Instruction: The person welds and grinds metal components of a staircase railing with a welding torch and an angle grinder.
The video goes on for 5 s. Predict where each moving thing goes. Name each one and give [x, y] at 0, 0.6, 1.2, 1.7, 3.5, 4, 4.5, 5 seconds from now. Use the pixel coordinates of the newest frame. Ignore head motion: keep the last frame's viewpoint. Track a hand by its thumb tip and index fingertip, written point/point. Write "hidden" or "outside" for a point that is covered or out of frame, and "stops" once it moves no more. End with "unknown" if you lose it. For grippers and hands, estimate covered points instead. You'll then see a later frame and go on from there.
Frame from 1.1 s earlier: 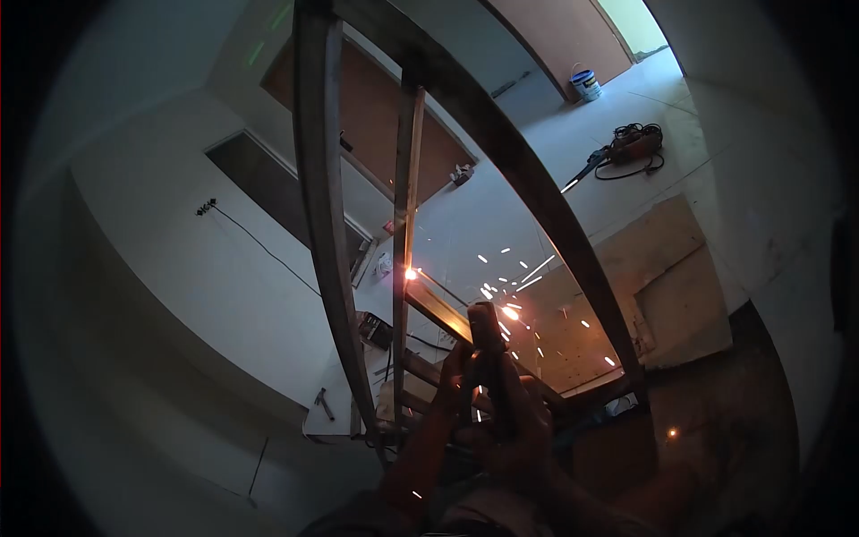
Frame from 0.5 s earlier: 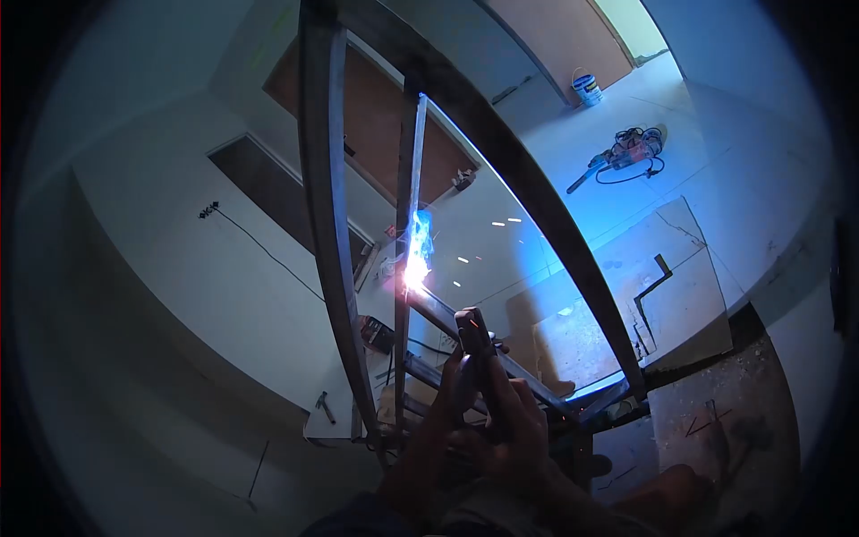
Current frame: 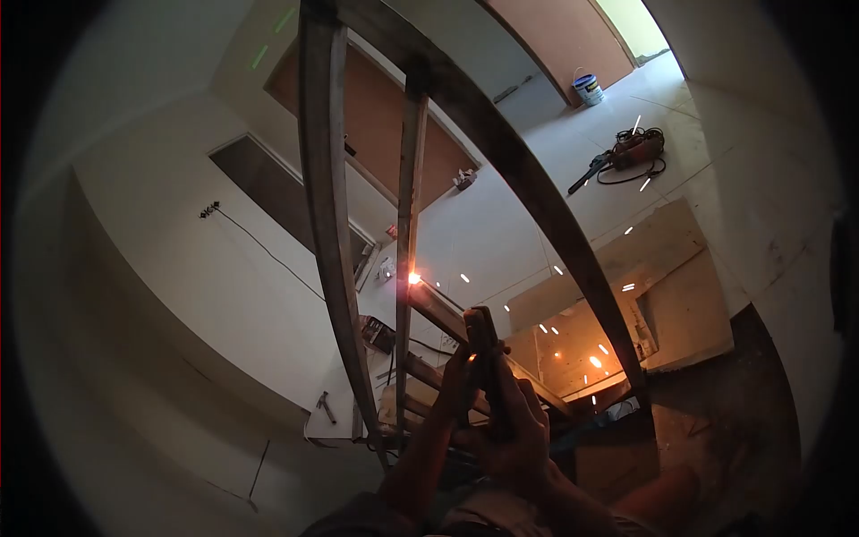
left hand: [481, 356]/[492, 337] [491, 362]/[494, 342] [481, 356]/[491, 335] [485, 361]/[489, 341] [484, 361]/[491, 343] [471, 352]/[490, 336] [477, 358]/[489, 344] [465, 349]/[488, 333]
right hand: [453, 432]/[505, 358] [453, 442]/[495, 366] [451, 440]/[502, 359] [453, 439]/[495, 365] [443, 441]/[491, 358] [449, 435]/[494, 358] [443, 436]/[487, 358] [442, 440]/[494, 359]

